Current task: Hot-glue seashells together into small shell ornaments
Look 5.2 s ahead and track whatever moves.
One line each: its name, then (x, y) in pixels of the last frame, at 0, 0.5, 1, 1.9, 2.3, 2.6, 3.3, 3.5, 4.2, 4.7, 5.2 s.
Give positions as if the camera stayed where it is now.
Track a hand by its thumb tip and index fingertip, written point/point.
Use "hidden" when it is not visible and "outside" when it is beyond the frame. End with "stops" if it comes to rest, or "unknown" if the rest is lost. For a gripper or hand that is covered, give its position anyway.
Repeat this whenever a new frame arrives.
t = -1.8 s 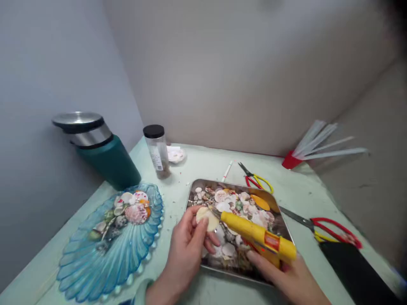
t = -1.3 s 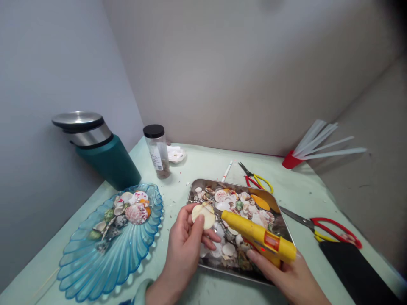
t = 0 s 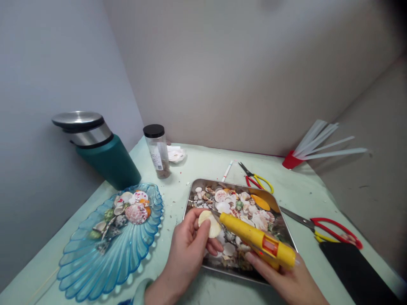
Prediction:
yellow hot glue gun: (256, 238) (258, 238) (263, 239) (261, 239) (257, 240) (258, 240) (257, 231) (256, 228) (238, 217) stops
scallop shell ornament with cream backing and metal clip: (209, 224) (207, 221) (207, 221) (205, 219) (204, 218) (206, 219) (204, 220) (202, 222) (215, 233) (221, 232) (223, 237)
left hand: (213, 218)/(211, 217) (210, 215)/(205, 212) (213, 215)/(207, 213) (210, 214)/(203, 212) (207, 213)/(200, 210) (210, 213)/(202, 211) (208, 214)/(201, 212) (206, 214)/(199, 213) (219, 228)/(214, 222) (220, 227)/(221, 223) (216, 224)/(223, 231)
right hand: (246, 251)/(244, 250) (248, 251)/(244, 246) (250, 252)/(246, 243) (249, 252)/(245, 244) (247, 254)/(245, 240) (247, 254)/(246, 239) unknown

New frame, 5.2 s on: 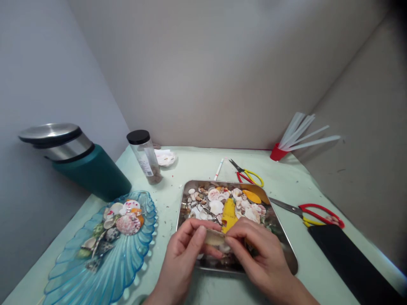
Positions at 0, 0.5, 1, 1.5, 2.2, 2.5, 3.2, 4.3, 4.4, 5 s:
scallop shell ornament with cream backing and metal clip: (214, 237) (214, 239) (214, 241) (216, 238) (216, 241) (217, 243) (218, 245) (218, 242) (217, 240) (215, 241)
left hand: (206, 225)/(214, 231) (206, 226)/(215, 233) (205, 226)/(214, 236) (216, 228)/(214, 225) (224, 234)/(217, 237) (225, 235)/(219, 237) (226, 238)/(219, 243) (223, 233)/(216, 236) (222, 233)/(215, 235) (226, 242)/(225, 234)
right hand: (229, 238)/(228, 246) (231, 242)/(229, 249) (231, 245)/(230, 252) (231, 236)/(229, 236) (229, 238)/(223, 231) (227, 236)/(222, 230) (229, 241)/(222, 235) (228, 240)/(225, 222) (228, 239)/(227, 220) (230, 243)/(225, 239)

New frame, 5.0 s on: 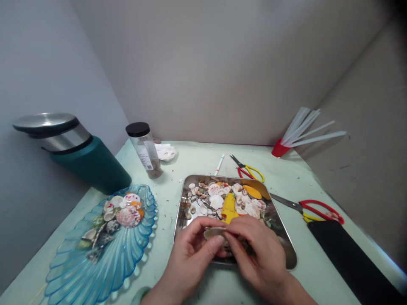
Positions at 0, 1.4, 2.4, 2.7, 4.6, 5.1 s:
scallop shell ornament with cream backing and metal clip: (215, 234) (214, 236) (217, 243) (217, 239) (211, 235) (209, 235)
left hand: (227, 236)/(225, 228) (225, 235)/(220, 231) (222, 231)/(219, 236) (220, 228)/(221, 232) (209, 223)/(210, 225) (215, 225)/(215, 221)
right hand: (230, 236)/(226, 233) (231, 239)/(225, 238) (229, 240)/(224, 240) (229, 237)/(226, 238) (268, 265)/outside (217, 223)/(208, 219)

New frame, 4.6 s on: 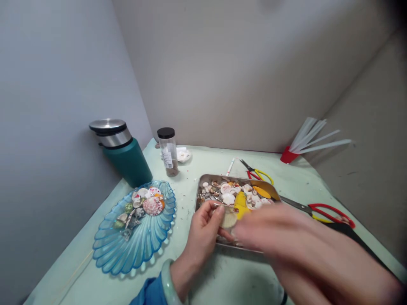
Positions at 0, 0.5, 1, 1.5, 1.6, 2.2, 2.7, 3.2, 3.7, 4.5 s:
right hand: (275, 220)/(264, 252) (233, 208)/(226, 205) (233, 209)/(225, 207) (232, 209)/(227, 207) (233, 208)/(228, 201) (232, 210)/(229, 209) (230, 210)/(225, 209) (233, 206)/(228, 203) (226, 213)/(219, 202) (226, 207)/(224, 218)

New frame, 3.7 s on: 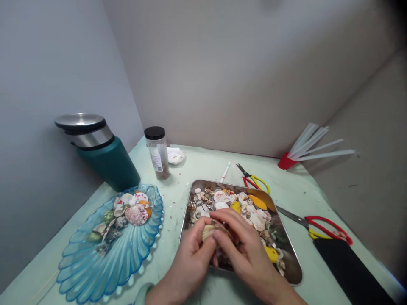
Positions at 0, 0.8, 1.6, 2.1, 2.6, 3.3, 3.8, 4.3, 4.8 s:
left hand: (225, 231)/(222, 232) (215, 228)/(213, 230) (212, 220)/(209, 224) (215, 223)/(211, 223) (213, 225)/(210, 223) (212, 224)/(209, 222) (214, 228)/(211, 225) (211, 222)/(207, 216) (220, 236)/(213, 209)
right hand: (218, 232)/(210, 218) (218, 224)/(215, 238) (252, 199)/(235, 203) (221, 219)/(222, 230) (218, 221)/(226, 235) (219, 219)/(222, 233) (217, 226)/(227, 235) (217, 226)/(221, 233) (220, 221)/(231, 234)

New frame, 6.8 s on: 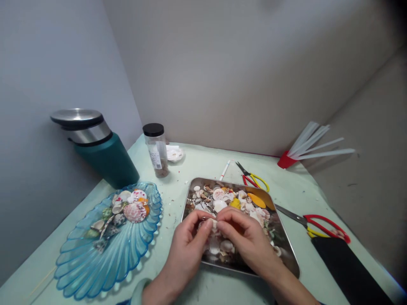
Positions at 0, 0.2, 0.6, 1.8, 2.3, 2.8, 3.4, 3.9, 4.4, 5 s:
scallop shell ornament with cream backing and metal clip: (214, 225) (213, 224) (212, 223) (213, 223) (216, 221) (215, 220) (215, 233) (215, 233) (212, 231) (212, 233)
left hand: (213, 219)/(214, 223) (211, 218)/(212, 223) (214, 222)/(215, 227) (215, 222)/(215, 218) (219, 233)/(214, 205) (214, 224)/(224, 216) (214, 222)/(219, 239) (216, 225)/(219, 241) (215, 223)/(217, 234) (213, 225)/(212, 237)
right hand: (218, 219)/(218, 229) (218, 219)/(217, 229) (215, 225)/(220, 236) (222, 219)/(224, 231) (224, 219)/(223, 229) (224, 220)/(220, 210) (222, 224)/(221, 222) (225, 230)/(218, 226) (222, 228)/(218, 221) (220, 229)/(216, 224)

